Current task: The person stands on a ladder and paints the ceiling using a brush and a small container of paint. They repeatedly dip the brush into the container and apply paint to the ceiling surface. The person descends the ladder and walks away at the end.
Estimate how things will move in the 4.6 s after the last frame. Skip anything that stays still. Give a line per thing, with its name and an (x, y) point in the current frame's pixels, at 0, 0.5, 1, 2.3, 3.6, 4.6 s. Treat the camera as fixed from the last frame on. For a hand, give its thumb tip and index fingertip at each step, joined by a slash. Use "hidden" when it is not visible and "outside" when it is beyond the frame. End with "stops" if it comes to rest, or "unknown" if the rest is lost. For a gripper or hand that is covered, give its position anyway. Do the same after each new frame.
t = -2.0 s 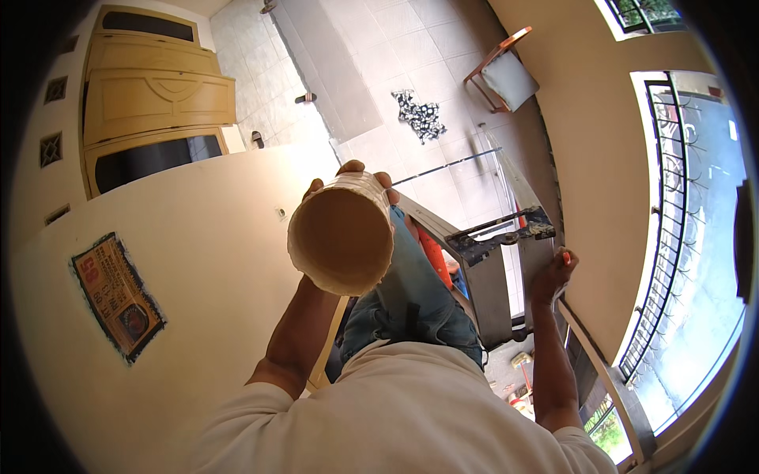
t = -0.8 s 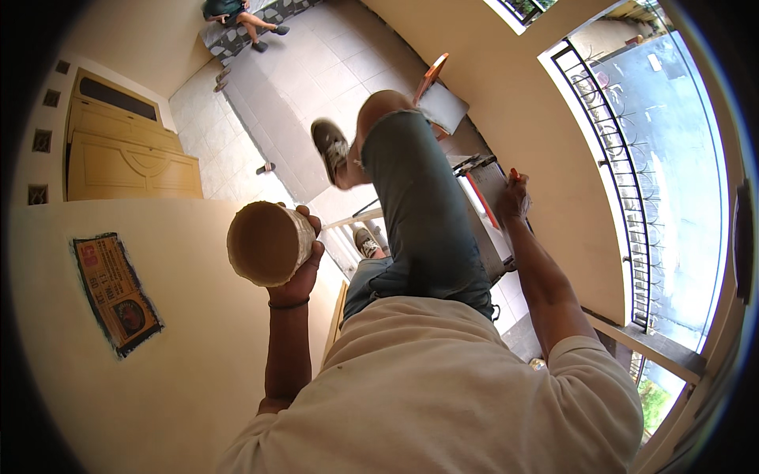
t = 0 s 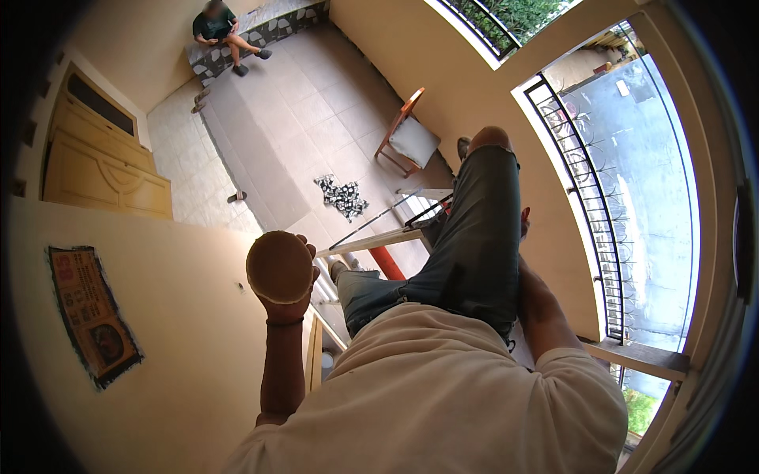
small plastic paint container: (280, 268) (293, 251) (323, 214) (260, 248) (280, 297) (305, 274)
paintbrush with red-tipped handle: (525, 217) (574, 200) (503, 113) (381, 64) (279, 322) (311, 295)
left hand: (251, 261)/(281, 236) (265, 248)/(292, 222) (327, 220)/(336, 194) (228, 280)/(238, 238) (238, 320)/(244, 289) (255, 290)/(269, 258)
right hand: (522, 226)/(527, 225) (576, 189)/(571, 189) (501, 112)/(498, 107) (444, 23)/(420, 12) (268, 326)/(245, 296) (305, 298)/(294, 288)

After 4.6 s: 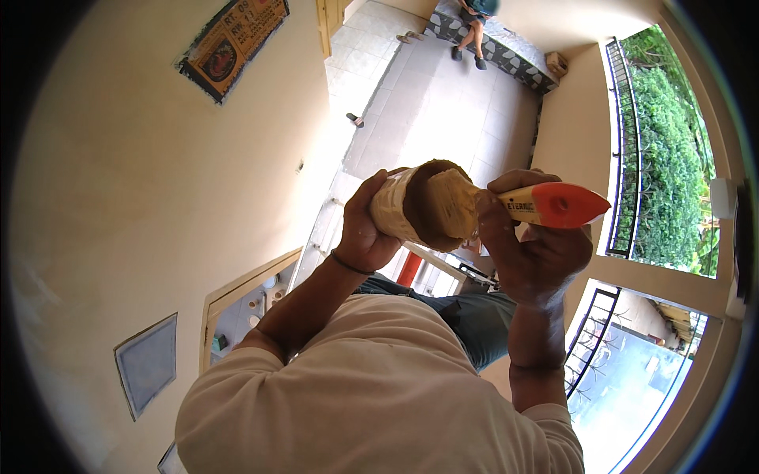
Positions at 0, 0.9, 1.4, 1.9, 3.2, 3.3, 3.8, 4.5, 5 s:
small plastic paint container: (417, 205) (407, 197) (400, 187) (398, 177) (342, 172) (344, 171) (341, 170) (341, 170) (349, 168)
paintbrush with red-tipped handle: (492, 205) (524, 194) (495, 185) (483, 177) hidden hidden hidden hidden hidden
left hand: (378, 173)/(412, 171) (370, 170)/(401, 165) (363, 163)/(402, 158) (360, 160)/(398, 152) (307, 165)/(335, 151) (307, 165)/(335, 151) (304, 164)/(331, 151) (303, 163)/(330, 150) (312, 159)/(340, 147)
right hand: (483, 203)/(494, 192) (543, 185)/(549, 166) (520, 175)/(511, 180) (502, 169)/(482, 154) unknown

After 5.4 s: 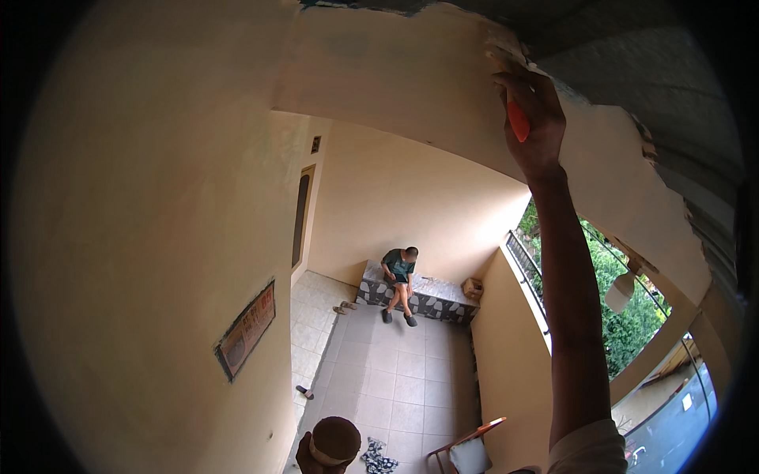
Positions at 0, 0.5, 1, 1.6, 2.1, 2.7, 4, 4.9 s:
paintbrush with red-tipped handle: (509, 78) (507, 69) (509, 86) (521, 119) (479, 85) (435, 75) (485, 60) (492, 126)
right hand: (506, 91)/(497, 77) (496, 75)/(494, 67) (498, 89)/(497, 82) (513, 131)/(511, 123) (472, 106)/(467, 86) (439, 97)/(421, 75) (481, 82)/(469, 61) (491, 149)/(477, 129)

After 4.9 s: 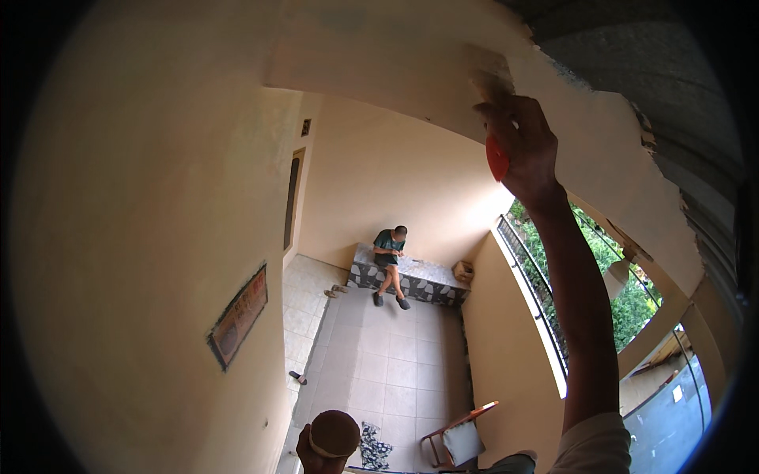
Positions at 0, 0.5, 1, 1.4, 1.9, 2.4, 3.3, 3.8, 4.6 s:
paintbrush with red-tipped handle: (495, 107) (520, 108) (541, 110) (572, 145) (577, 104) (596, 119) (613, 132) (587, 135) (558, 130)
right hand: (493, 130)/(479, 109) (515, 138)/(507, 114) (537, 133)/(531, 112) (563, 150)/(569, 140) (585, 110)/(588, 103) (604, 126)/(606, 117) (625, 144)/(622, 128) (573, 146)/(577, 134) (552, 154)/(548, 136)

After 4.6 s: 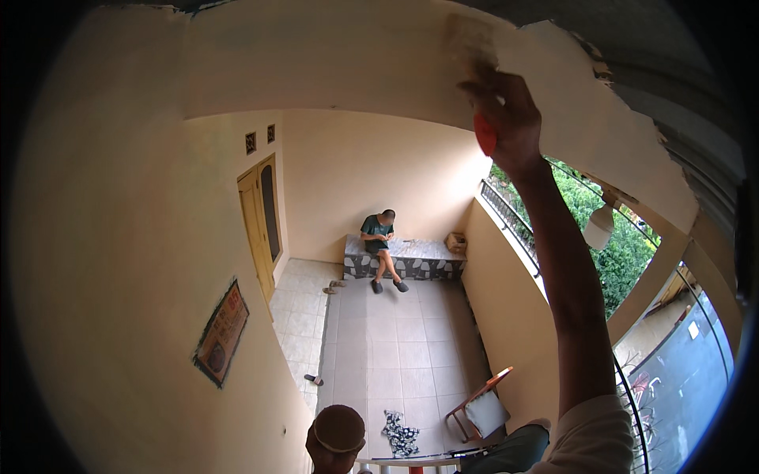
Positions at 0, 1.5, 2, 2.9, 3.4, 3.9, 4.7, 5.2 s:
paintbrush with red-tipped handle: (478, 79) (387, 118) (358, 165) (306, 164) (424, 64) (550, 119) (515, 127) (609, 174)
right hand: (480, 107)/(466, 88) (389, 147)/(382, 135) (367, 185)/(347, 175) (317, 181)/(300, 177) (433, 65)/(435, 56) (548, 124)/(553, 113) (518, 128)/(522, 122) (604, 169)/(609, 165)

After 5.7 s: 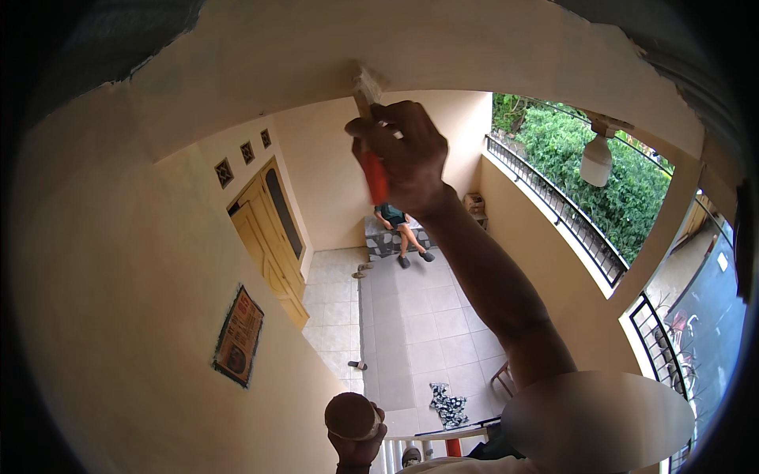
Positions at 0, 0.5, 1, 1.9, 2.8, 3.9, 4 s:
paintbrush with red-tipped handle: (370, 122) (601, 119) (583, 115) (572, 54) (608, 61) (433, 80) (418, 78)
right hand: (369, 138)/(355, 126) (595, 115)/(601, 110) (585, 119)/(589, 113) (562, 43)/(564, 40) (606, 55)/(609, 50) (420, 95)/(421, 83) (402, 97)/(397, 84)

